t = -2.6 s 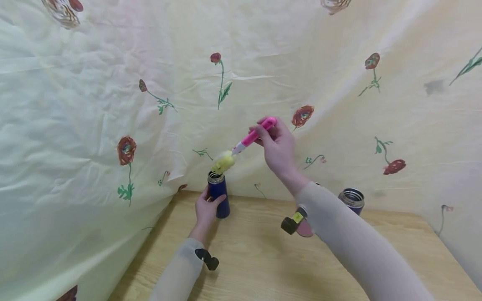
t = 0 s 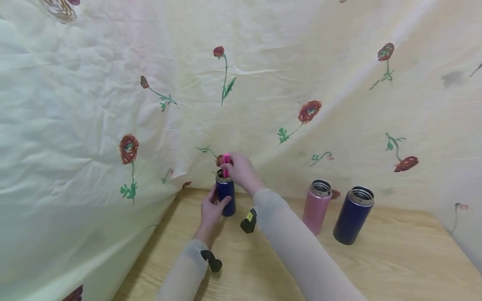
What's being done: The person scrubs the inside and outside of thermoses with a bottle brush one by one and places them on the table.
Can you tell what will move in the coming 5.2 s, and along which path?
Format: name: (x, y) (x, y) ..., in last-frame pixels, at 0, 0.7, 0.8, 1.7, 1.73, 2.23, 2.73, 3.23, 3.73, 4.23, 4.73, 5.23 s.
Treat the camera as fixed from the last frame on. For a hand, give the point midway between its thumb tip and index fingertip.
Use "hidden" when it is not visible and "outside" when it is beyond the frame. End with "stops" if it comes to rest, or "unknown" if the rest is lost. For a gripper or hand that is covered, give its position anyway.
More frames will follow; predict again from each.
pink-handled bottle brush with yellow sponge: (226, 171) (257, 187) (264, 195) (322, 220) (323, 220) (327, 217) (296, 220) (292, 223) (295, 221) (298, 220) (304, 220) (322, 219)
slim bright blue thermos: (226, 194) (241, 206) (247, 209) (271, 225) (271, 225) (264, 217) (273, 218) (270, 221) (272, 223) (274, 224) (275, 225) (271, 222)
left hand: (231, 189) (251, 203) (257, 207) (280, 228) (279, 228) (275, 220) (280, 222) (279, 225) (281, 226) (283, 228) (284, 229) (280, 225)
right hand: (229, 166) (265, 179) (276, 184) (368, 212) (369, 212) (377, 212) (331, 216) (316, 223) (323, 221) (327, 216) (335, 213) (366, 211)

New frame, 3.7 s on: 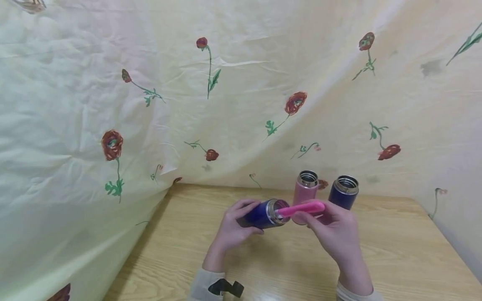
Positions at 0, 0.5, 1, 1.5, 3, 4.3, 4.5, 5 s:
pink-handled bottle brush with yellow sponge: (282, 212) (285, 211) (291, 211) (308, 209) (281, 213) (313, 209) (314, 210) (311, 214)
right hand: (309, 211) (312, 206) (321, 202) (349, 200) (309, 212) (359, 201) (361, 201) (357, 209)

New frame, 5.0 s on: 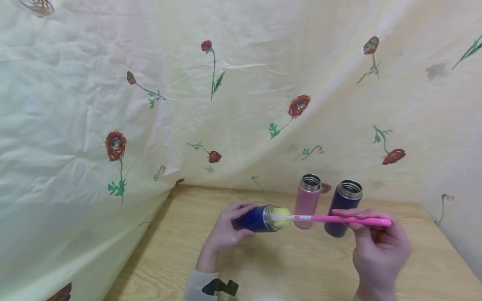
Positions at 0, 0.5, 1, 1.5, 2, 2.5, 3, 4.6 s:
pink-handled bottle brush with yellow sponge: (314, 218) (303, 213) (285, 217) (287, 216) (300, 211) (308, 212) (313, 212) hidden
slim bright blue thermos: (255, 219) (256, 216) (264, 220) (266, 221) (261, 217) (259, 218) (252, 216) (250, 212)
left hand: (264, 220) (264, 218) (272, 223) (274, 223) (270, 219) (266, 219) (261, 217) (256, 212)
right hand: (361, 214) (346, 206) (312, 211) (307, 210) (333, 204) (352, 202) (361, 202) unknown

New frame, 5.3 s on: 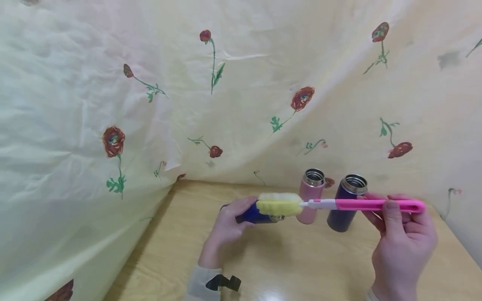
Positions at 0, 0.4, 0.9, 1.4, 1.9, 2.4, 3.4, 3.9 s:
pink-handled bottle brush with yellow sponge: (337, 204) (339, 202) (344, 199) (348, 200) (348, 204) (343, 207) (337, 214) (339, 214)
slim bright blue thermos: (253, 213) (256, 213) (256, 212) (254, 210) (251, 206) stops
right hand: (397, 198) (399, 198) (402, 198) (407, 197) (403, 197) (393, 198) (389, 202) (396, 203)

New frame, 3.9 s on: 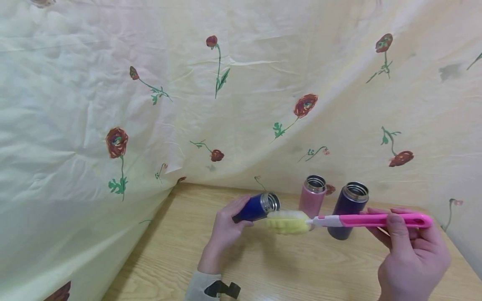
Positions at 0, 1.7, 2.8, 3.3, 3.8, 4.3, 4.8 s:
pink-handled bottle brush with yellow sponge: (342, 221) (344, 211) (335, 216) (327, 224) (317, 235) (320, 231) (340, 217)
slim bright blue thermos: (251, 209) (268, 222) (268, 226) (264, 219) (259, 214) (260, 217) (274, 229)
left hand: (259, 210) (273, 207) (271, 207) (264, 202) (260, 199) (262, 201) (279, 213)
right hand: (399, 210) (401, 223) (387, 218) (376, 217) (364, 218) (368, 218) (395, 221)

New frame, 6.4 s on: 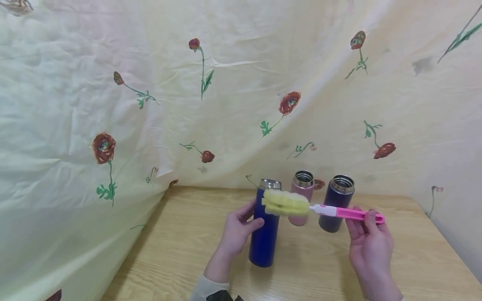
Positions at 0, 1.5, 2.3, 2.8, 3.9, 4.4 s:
pink-handled bottle brush with yellow sponge: (328, 211) (320, 223) (338, 209) (343, 207) (314, 231) (314, 235)
slim bright blue thermos: (266, 224) (260, 219) (266, 227) (268, 226) (259, 217) (260, 218)
left hand: (270, 208) (262, 203) (275, 212) (276, 212) (260, 200) (262, 201)
right hand: (378, 210) (366, 207) (392, 209) (398, 210) (354, 209) (354, 210)

